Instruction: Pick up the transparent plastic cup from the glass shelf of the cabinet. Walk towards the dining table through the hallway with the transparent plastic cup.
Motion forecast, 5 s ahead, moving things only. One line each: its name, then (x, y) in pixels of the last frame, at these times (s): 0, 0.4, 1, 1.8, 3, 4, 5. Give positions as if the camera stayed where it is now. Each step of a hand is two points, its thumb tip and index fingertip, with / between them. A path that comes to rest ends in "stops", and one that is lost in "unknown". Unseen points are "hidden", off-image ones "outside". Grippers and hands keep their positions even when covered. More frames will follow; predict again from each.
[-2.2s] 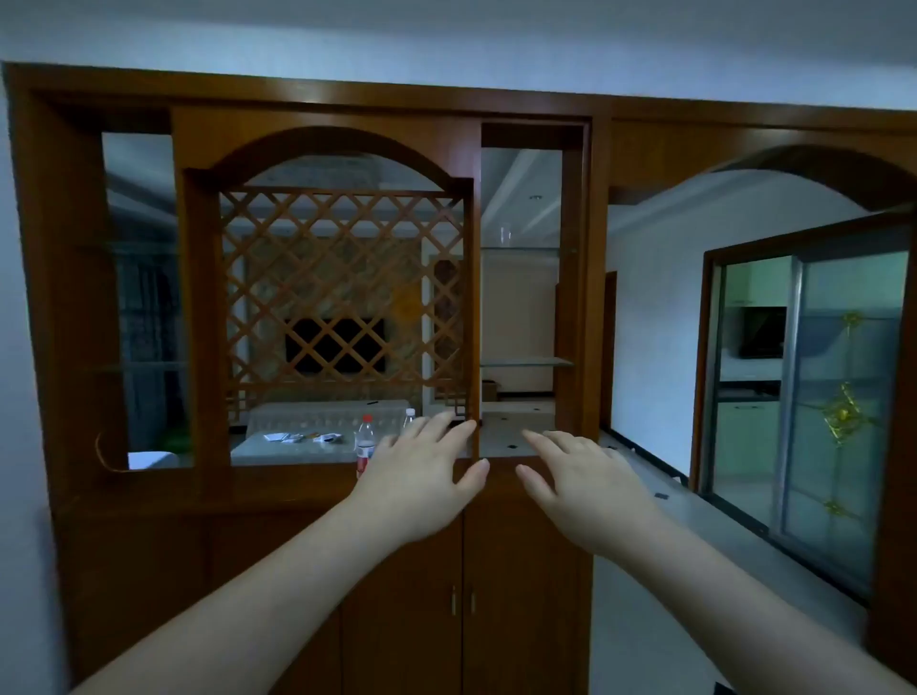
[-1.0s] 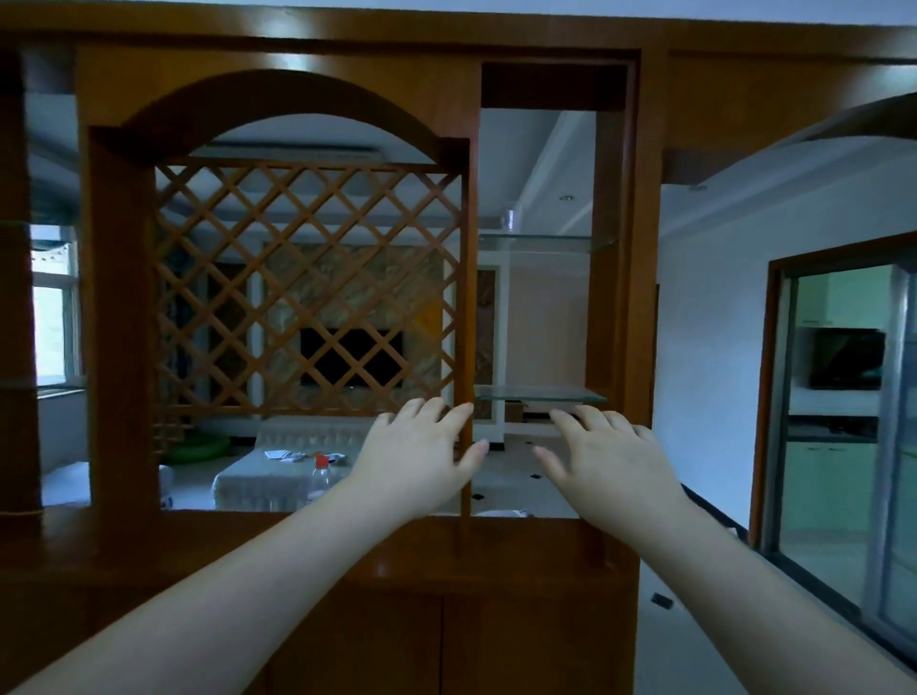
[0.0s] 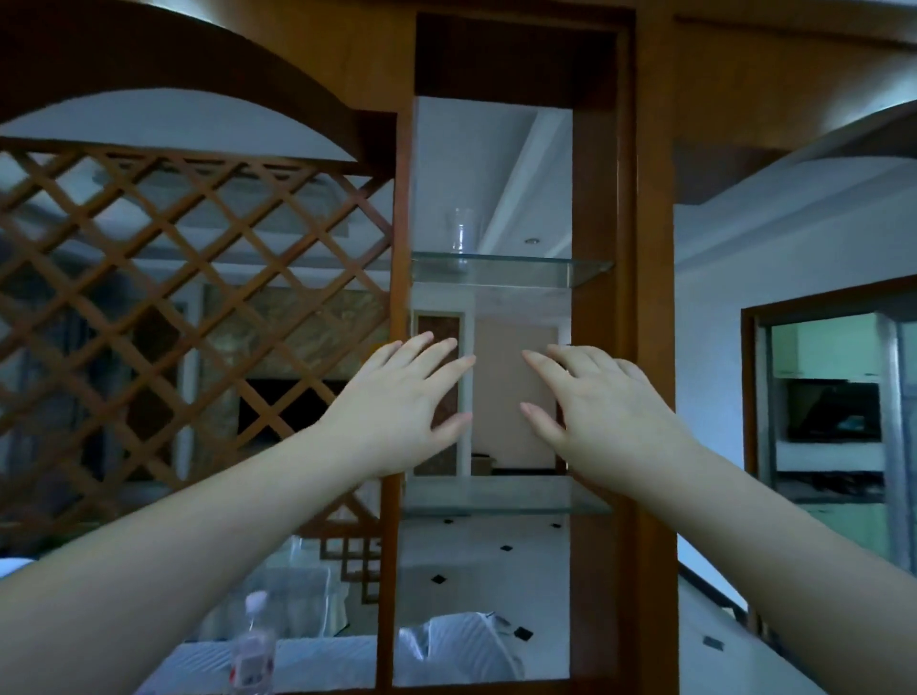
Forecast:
transparent plastic cup: (460, 232) (460, 232) (460, 232) (458, 231) (561, 322) (744, 620) hidden
left hand: (473, 409)/(472, 349) (465, 333)/(464, 286) (422, 262)/(431, 215) (422, 269)/(416, 208) (588, 360)/(562, 333) outside/(769, 615) unknown
right hand: (521, 403)/(526, 353) (517, 310)/(522, 271) (440, 222)/(455, 187) (441, 216)/(484, 200) (558, 302)/(562, 275) (729, 583)/(761, 503) unknown

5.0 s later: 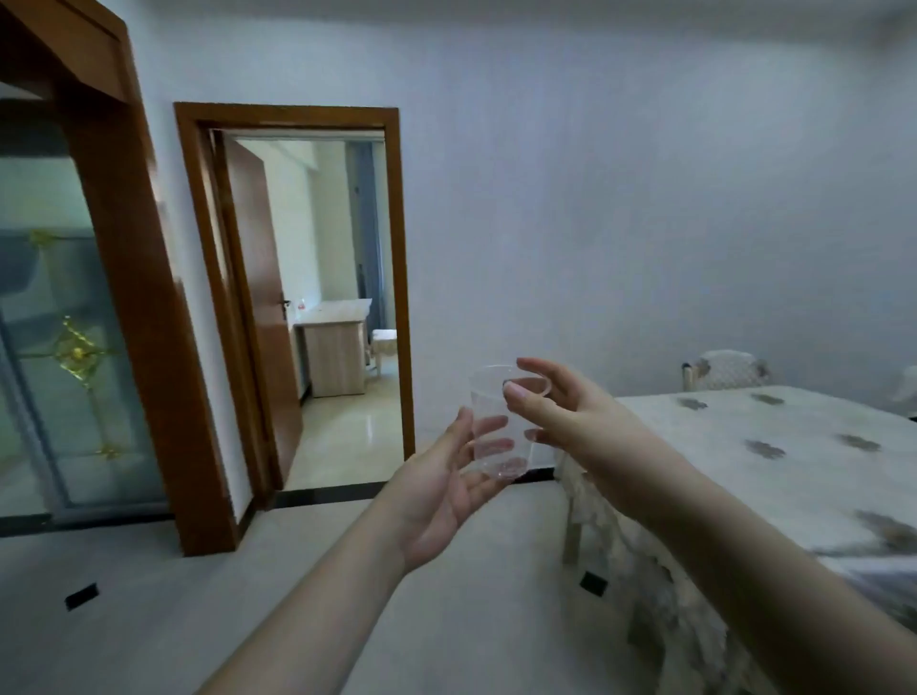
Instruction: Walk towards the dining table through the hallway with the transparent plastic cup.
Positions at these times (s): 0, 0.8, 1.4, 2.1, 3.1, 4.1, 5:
transparent plastic cup: (506, 420) (733, 422) outside outside outside outside outside
left hand: (472, 407)/(503, 423) (703, 403)/(729, 428) outside outside outside outside outside
right hand: (510, 390)/(509, 355) (730, 393)/(751, 381) outside outside outside outside outside

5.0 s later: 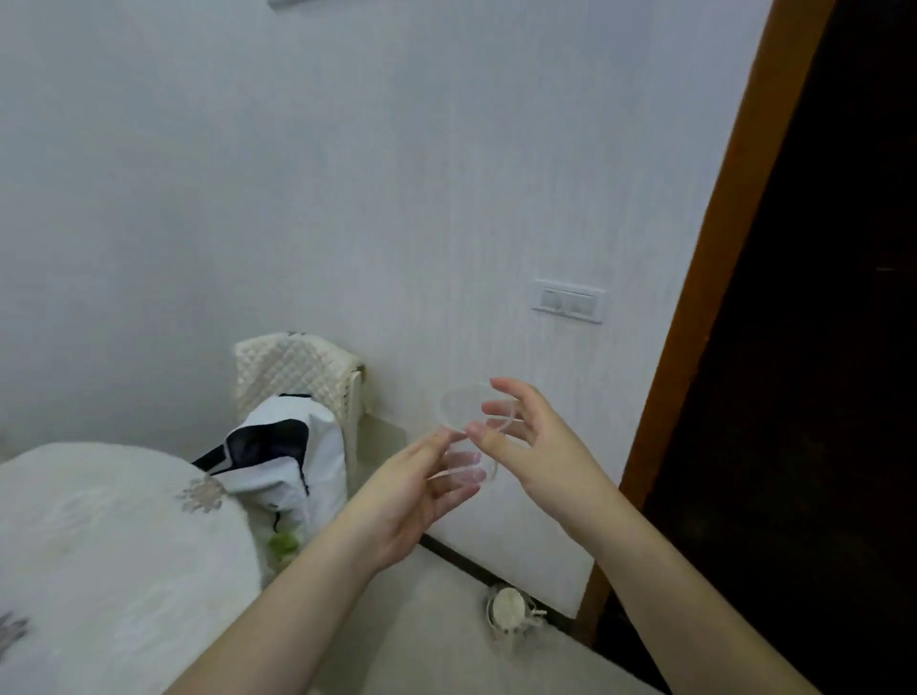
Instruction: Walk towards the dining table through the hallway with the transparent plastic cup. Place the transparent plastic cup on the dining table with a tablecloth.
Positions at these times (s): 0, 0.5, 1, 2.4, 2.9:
transparent plastic cup: (473, 431) (324, 405) (246, 410) (64, 677) outside
left hand: (454, 430)/(479, 433) (306, 410)/(327, 414) (235, 425)/(251, 424) outside outside
right hand: (470, 419)/(489, 375) (304, 393)/(323, 365) (237, 398)/(245, 376) (65, 676)/(31, 652) outside

